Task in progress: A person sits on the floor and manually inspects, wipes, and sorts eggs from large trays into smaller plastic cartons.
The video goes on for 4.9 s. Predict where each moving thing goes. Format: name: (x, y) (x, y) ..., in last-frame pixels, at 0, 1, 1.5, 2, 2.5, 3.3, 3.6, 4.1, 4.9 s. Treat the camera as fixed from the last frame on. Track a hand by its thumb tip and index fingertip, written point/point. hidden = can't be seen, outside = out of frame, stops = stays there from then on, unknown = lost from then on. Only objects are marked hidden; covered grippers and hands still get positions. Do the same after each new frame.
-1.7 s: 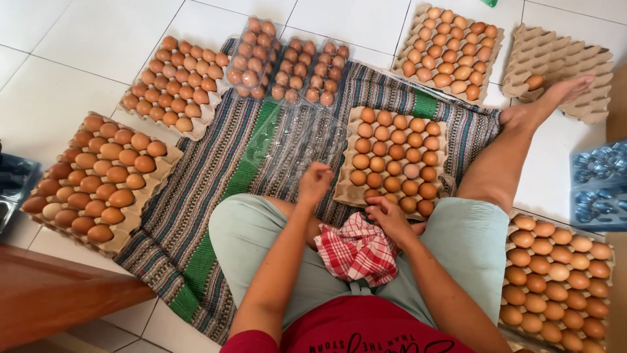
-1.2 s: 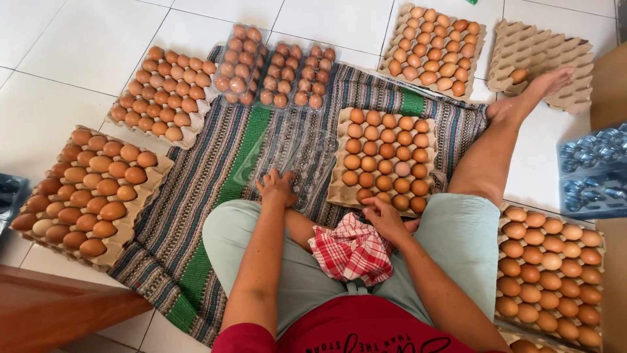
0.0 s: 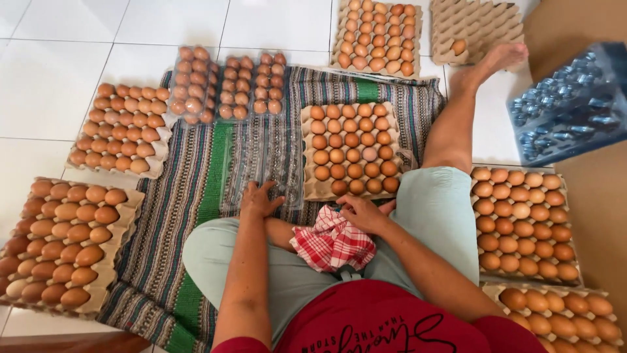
clear plastic egg carton: (263, 167) (249, 170) stops
red and white checkered cloth: (332, 241) (332, 241) (332, 241) (329, 233) (380, 218) (363, 219) (345, 227) (336, 235) (343, 229)
left hand: (284, 197)/(272, 182) (279, 204)/(259, 185) (276, 204)/(253, 183) (279, 181)/(265, 168) (346, 194)/(343, 186) (343, 197)/(337, 193) (331, 199)/(333, 203) (332, 204)/(327, 202) (333, 204)/(334, 199)
right hand: (341, 213)/(336, 203) (339, 213)/(333, 203) (346, 203)/(342, 194) (352, 231)/(353, 224) (405, 199)/(404, 191) (373, 186)/(374, 171) (337, 206)/(334, 192) (333, 204)/(331, 202) (337, 202)/(333, 198)

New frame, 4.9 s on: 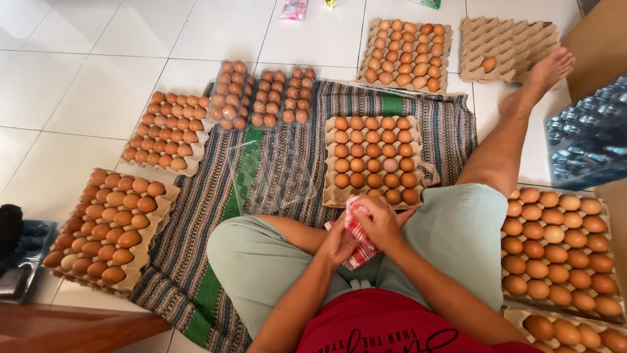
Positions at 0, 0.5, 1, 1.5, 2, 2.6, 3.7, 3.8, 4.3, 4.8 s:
right hand: (355, 210)/(352, 206) (353, 212)/(349, 209) (352, 215)/(347, 211) (345, 223)/(340, 222) (346, 222)/(340, 221) (349, 217)/(341, 214) (344, 224)/(338, 225) (351, 213)/(343, 212) (343, 221)/(336, 222) (342, 222)/(335, 223)

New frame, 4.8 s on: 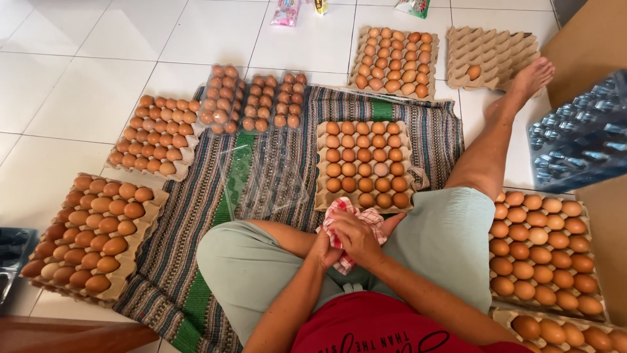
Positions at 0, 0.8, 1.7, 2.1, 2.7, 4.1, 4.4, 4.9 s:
right hand: (335, 228)/(327, 229) (342, 219)/(334, 217) (341, 221)/(331, 219) (351, 211)/(342, 205) (351, 212)/(344, 207) (354, 212)/(345, 207) (336, 227)/(328, 226) (336, 226)/(327, 224)

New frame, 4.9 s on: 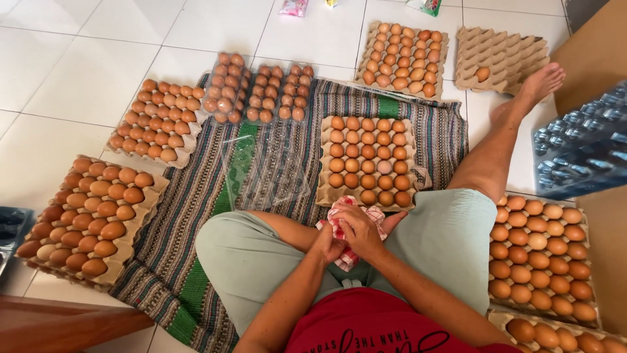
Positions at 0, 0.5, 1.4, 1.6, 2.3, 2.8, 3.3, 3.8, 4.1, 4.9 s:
red and white checkered cloth: (342, 230) (349, 234) (341, 229) (355, 235) (354, 237) (357, 238) (344, 231) (345, 229) (358, 239) (345, 232)
right hand: (339, 219)/(331, 217) (353, 211)/(344, 205) (338, 218)/(331, 217) (358, 204)/(351, 200) (355, 207)/(349, 202) (357, 204)/(350, 200) (342, 215)/(334, 213) (336, 222)/(329, 221) (358, 203)/(351, 199) (342, 214)/(334, 211)

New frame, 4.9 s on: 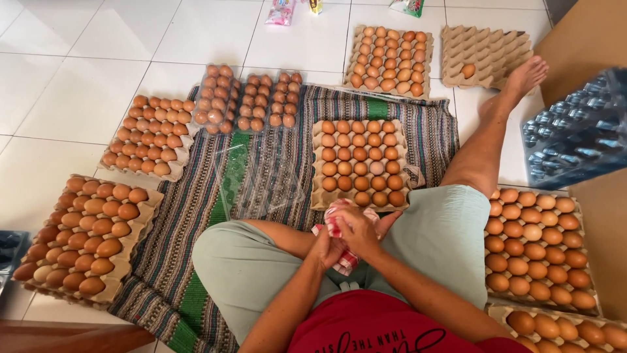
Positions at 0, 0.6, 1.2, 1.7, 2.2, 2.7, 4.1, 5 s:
red and white checkered cloth: (340, 235) (340, 236) (346, 238) (354, 240) (345, 237) (338, 233) (350, 240) (338, 231)
right hand: (336, 217)/(328, 215) (337, 215)/(328, 212) (343, 211)/(336, 208) (353, 204)/(347, 201) (341, 212)/(334, 207) (332, 224)/(323, 223) (345, 208)/(339, 202) (331, 222)/(323, 221)

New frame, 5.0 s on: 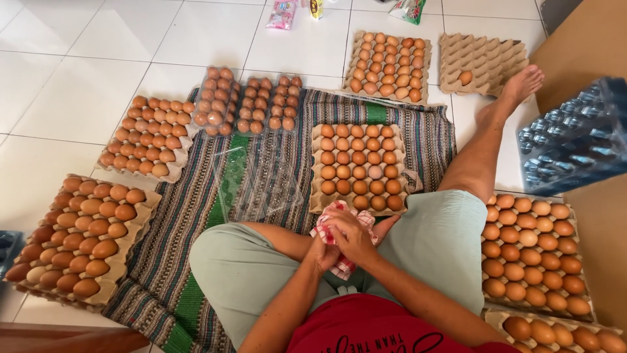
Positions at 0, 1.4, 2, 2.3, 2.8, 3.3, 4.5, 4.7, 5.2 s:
red and white checkered cloth: (336, 234) (335, 235) (336, 236) (345, 242) (349, 245) (341, 239) (343, 242) (340, 239) (345, 241)
right hand: (329, 226)/(321, 224) (330, 228)/(322, 227) (330, 228)/(321, 226) (345, 213)/(335, 209) (348, 210)/(340, 205) (338, 216)/(331, 211) (340, 214)/(332, 209) (338, 217)/(329, 213) (341, 211)/(333, 206)

